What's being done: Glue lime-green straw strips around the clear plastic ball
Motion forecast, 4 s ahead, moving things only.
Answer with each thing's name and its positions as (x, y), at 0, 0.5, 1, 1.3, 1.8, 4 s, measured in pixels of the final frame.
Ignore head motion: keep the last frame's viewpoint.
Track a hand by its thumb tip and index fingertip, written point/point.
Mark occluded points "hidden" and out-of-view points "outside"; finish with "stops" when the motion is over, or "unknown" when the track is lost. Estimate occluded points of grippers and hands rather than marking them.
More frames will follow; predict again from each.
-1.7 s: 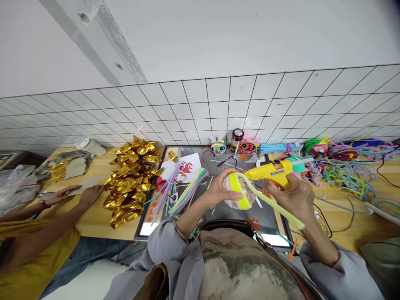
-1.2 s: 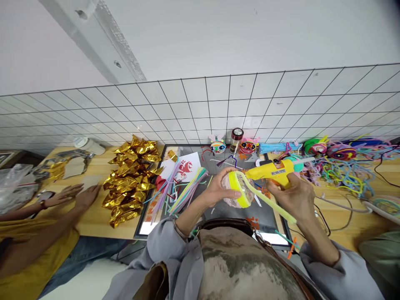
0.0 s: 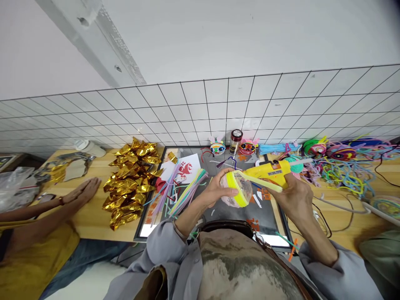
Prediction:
clear plastic ball with yellow-green bands: (236, 189) (236, 189) (236, 190) (235, 190) (235, 190) (230, 183)
lime-green straw strip: (260, 182) (261, 186) (265, 191) (263, 188) (262, 190) (269, 200)
left hand: (240, 194)/(235, 173) (240, 196)/(235, 174) (241, 196)/(235, 174) (239, 195)/(234, 174) (240, 196)/(235, 174) (237, 191)/(228, 168)

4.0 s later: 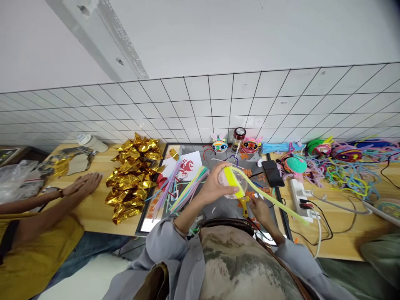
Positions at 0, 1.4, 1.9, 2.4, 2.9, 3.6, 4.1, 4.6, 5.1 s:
clear plastic ball with yellow-green bands: (233, 182) (237, 190) (237, 193) (237, 194) (237, 194) (240, 195) stops
lime-green straw strip: (273, 200) (297, 210) (298, 207) (262, 241) (248, 241) (264, 238) (259, 241) (267, 241) (275, 214)
left hand: (240, 190)/(231, 167) (244, 202)/(240, 175) (245, 204)/(240, 175) (244, 204)/(240, 177) (241, 200)/(239, 174) (246, 209)/(241, 171) (250, 222)/(245, 178) (249, 218)/(245, 180) (248, 214)/(242, 178)

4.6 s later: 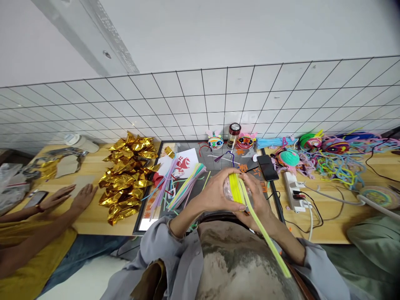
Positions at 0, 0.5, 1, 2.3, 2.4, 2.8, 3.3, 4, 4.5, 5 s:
clear plastic ball with yellow-green bands: (238, 190) (236, 190) (237, 186) (236, 182) (237, 181) (237, 181) (237, 183) (238, 185) stops
lime-green straw strip: (262, 230) (270, 205) (265, 184) (266, 178) (268, 179) (264, 172) (266, 177) (279, 203) (287, 183) (284, 180)
left hand: (245, 210)/(241, 174) (244, 206)/(238, 173) (243, 199)/(239, 170) (242, 195)/(236, 166) (244, 195)/(238, 166) (245, 196)/(239, 165) (245, 197)/(239, 167) (246, 202)/(241, 170) stops
right hand: (235, 205)/(243, 176) (233, 204)/(242, 173) (232, 201)/(244, 170) (230, 200)/(244, 164) (232, 199)/(246, 164) (236, 199)/(244, 167) (242, 197)/(246, 168) (247, 179)/(242, 175) stops

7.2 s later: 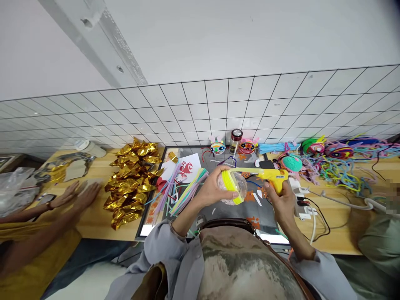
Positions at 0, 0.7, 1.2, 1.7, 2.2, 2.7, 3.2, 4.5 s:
lime-green straw strip: (250, 170) (257, 177) (255, 179) (258, 180) (258, 183) (262, 185) (259, 186) (254, 178)
left hand: (241, 197)/(231, 172) (243, 202)/(235, 173) (243, 201)/(235, 174) (244, 202)/(236, 174) (244, 203)/(237, 174) (246, 206)/(239, 175) (246, 205)/(238, 175) (243, 203)/(236, 174)
right hand: (265, 184)/(270, 190) (264, 181)/(278, 192) (266, 183)/(278, 194) (270, 185)/(285, 199) (271, 186)/(283, 198) (272, 186)/(285, 198) (275, 189)/(289, 203) (271, 188)/(287, 202)

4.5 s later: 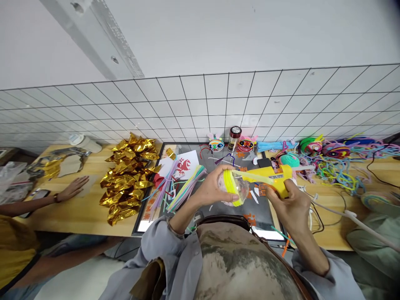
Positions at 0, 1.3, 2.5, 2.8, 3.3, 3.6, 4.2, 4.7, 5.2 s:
clear plastic ball with yellow-green bands: (233, 187) (231, 189) (221, 184) (224, 184) (225, 185) stops
yellow hot glue gun: (271, 177) (260, 178) (237, 202) (233, 205) (233, 205) (233, 205) hidden hidden hidden
lime-green straw strip: (252, 176) (254, 183) (230, 164) (244, 170) (270, 180) (271, 184) (272, 189) stops
left hand: (241, 201)/(235, 171) (237, 203)/(232, 173) (226, 194)/(220, 169) (232, 195)/(226, 169) (232, 200)/(228, 170) (233, 201)/(229, 170) stops
right hand: (270, 185)/(285, 200) (263, 186)/(277, 196) unknown

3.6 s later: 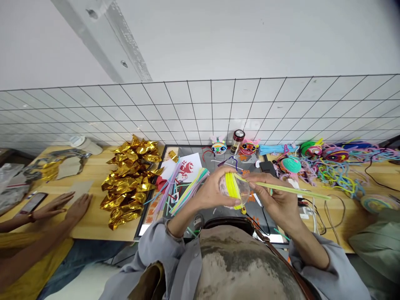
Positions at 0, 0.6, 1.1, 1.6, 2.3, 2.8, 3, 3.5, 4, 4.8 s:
lime-green straw strip: (283, 188) (282, 193) (282, 195) (282, 196) (282, 197) (280, 204) (281, 204) (280, 205) (279, 205) (273, 218)
right hand: (251, 184)/(244, 183) (249, 189)/(243, 189) (247, 191)/(241, 191) (248, 192)/(241, 191) (247, 193)/(241, 191) (244, 194)/(240, 193) (244, 195)/(241, 194) (244, 196)/(239, 194) stops

